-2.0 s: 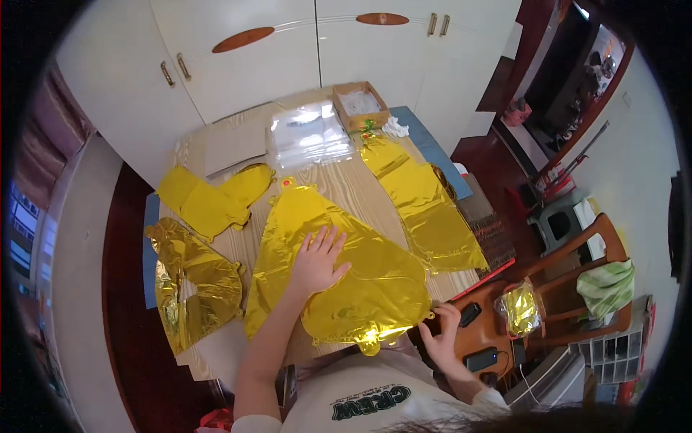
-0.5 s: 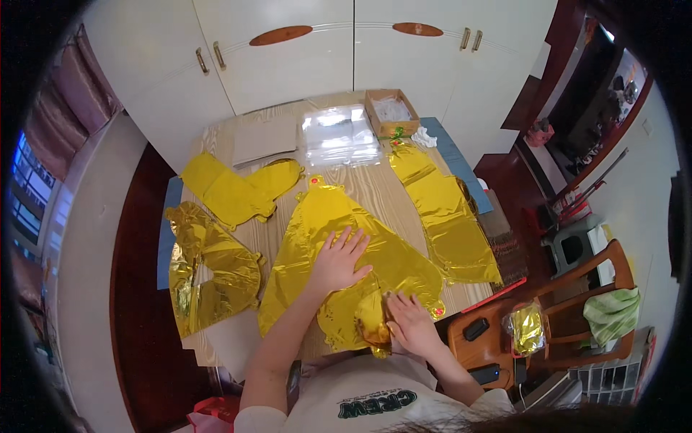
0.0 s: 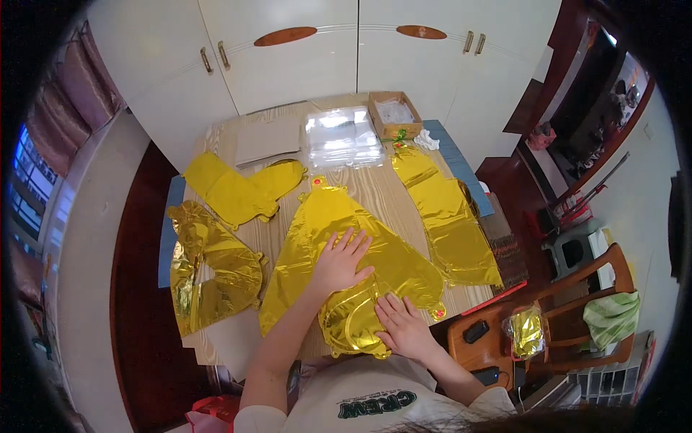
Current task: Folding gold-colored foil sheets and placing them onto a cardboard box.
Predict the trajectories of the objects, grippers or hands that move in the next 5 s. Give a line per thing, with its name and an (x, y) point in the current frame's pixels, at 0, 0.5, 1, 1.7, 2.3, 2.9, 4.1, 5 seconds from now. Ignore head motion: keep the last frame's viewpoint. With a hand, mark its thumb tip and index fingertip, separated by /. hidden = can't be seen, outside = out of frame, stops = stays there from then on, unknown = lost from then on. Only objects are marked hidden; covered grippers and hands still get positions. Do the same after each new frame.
right hand: (379, 334)/(380, 307) (378, 337)/(379, 306) (370, 342)/(366, 314) (370, 342)/(362, 316) (392, 356)/(377, 331) (393, 344)/(386, 330) (393, 345)/(388, 341) (389, 334)/(380, 322)

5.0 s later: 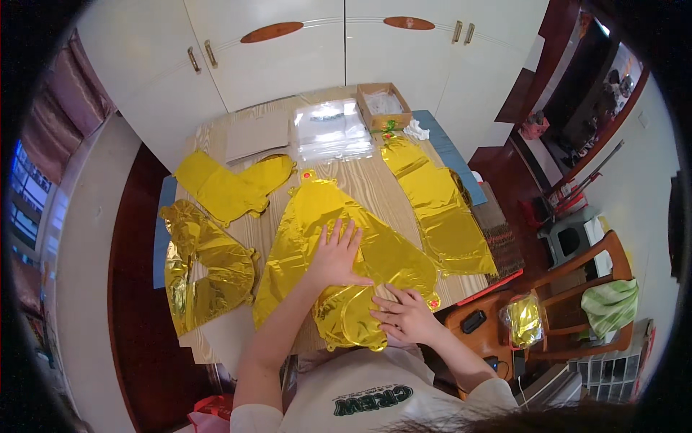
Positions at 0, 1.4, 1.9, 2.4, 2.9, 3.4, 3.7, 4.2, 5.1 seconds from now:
gold foil A-shaped balloon: (336, 263) (337, 265) (339, 264) (335, 260) (333, 258) (334, 258) (329, 257) (324, 257) (324, 256)
right hand: (383, 326)/(374, 314) (388, 338)/(384, 334) (390, 301)/(387, 269) (382, 291)/(382, 259) (401, 258)/(411, 238) (419, 272)/(424, 259) (382, 295)/(385, 283) (332, 310)/(331, 297) (380, 284)/(370, 279)

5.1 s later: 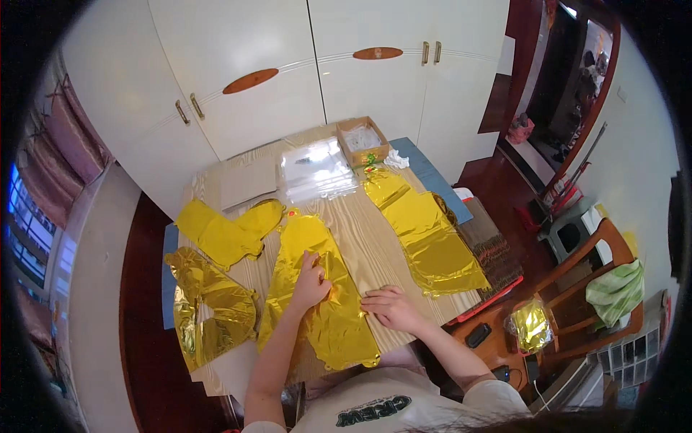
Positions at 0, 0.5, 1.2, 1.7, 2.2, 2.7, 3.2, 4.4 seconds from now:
left hand: (327, 281)/(320, 281) (327, 280)/(319, 278) (362, 308)/(361, 287) (365, 311)/(361, 291) (355, 288)/(348, 269) (345, 261)/(337, 245) (351, 282)/(331, 234) (351, 272)/(328, 226)

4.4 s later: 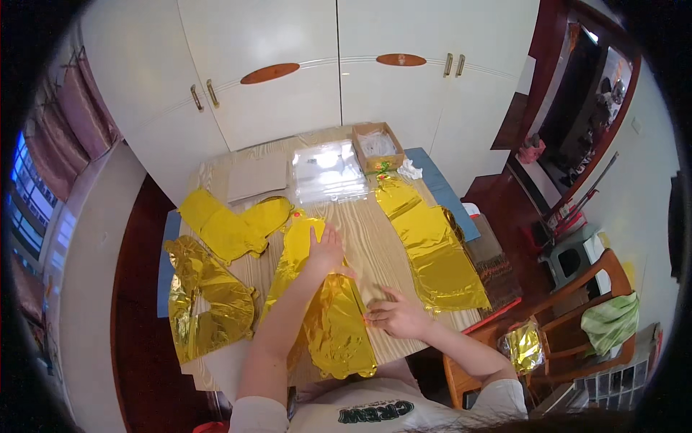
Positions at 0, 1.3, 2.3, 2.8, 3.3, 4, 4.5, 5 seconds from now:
left hand: (353, 279)/(335, 230) (331, 233)/(320, 210) (310, 325)/(306, 303) (312, 324)/(310, 305) (314, 316)/(307, 294) (318, 320)/(315, 299) stops

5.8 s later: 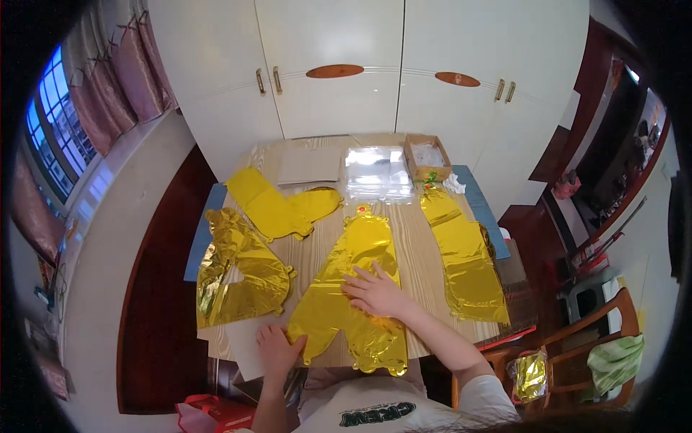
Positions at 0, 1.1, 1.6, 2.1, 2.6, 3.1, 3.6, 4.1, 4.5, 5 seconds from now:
gold foil A-shaped balloon: (359, 292) (368, 291) stops
left hand: (304, 337)/(281, 332) (372, 331)/(364, 325) (345, 296)/(343, 273) (357, 303)/(355, 275) (359, 308)/(354, 275) (351, 294)/(345, 261) (350, 286)/(342, 249) (355, 319)/(351, 276) (350, 328)/(351, 278) (352, 319)/(349, 274)
right hand: (354, 303)/(346, 286) (356, 309)/(356, 294) (388, 312)/(384, 303) (390, 314)/(388, 311) stops

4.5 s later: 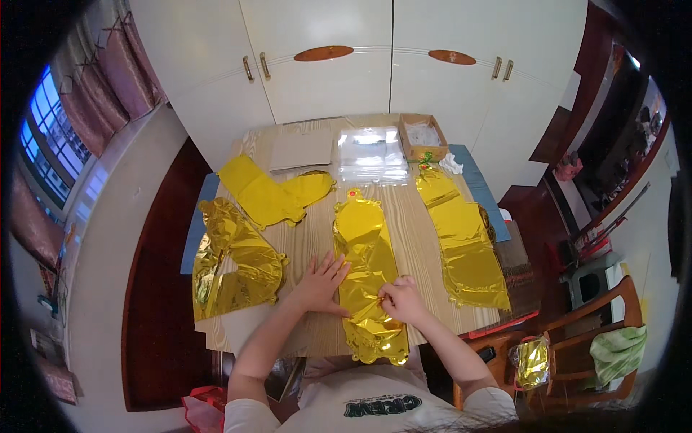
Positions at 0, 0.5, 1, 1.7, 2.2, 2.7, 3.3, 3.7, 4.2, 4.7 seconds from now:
right hand: (387, 300)/(384, 296) (387, 300)/(384, 296) (387, 303)/(383, 301) (379, 312)/(375, 301) (361, 335)/(350, 319) (360, 336)/(348, 318) (357, 341)/(346, 322) (358, 340)/(345, 322) (358, 339)/(347, 323) (359, 342)/(345, 329)

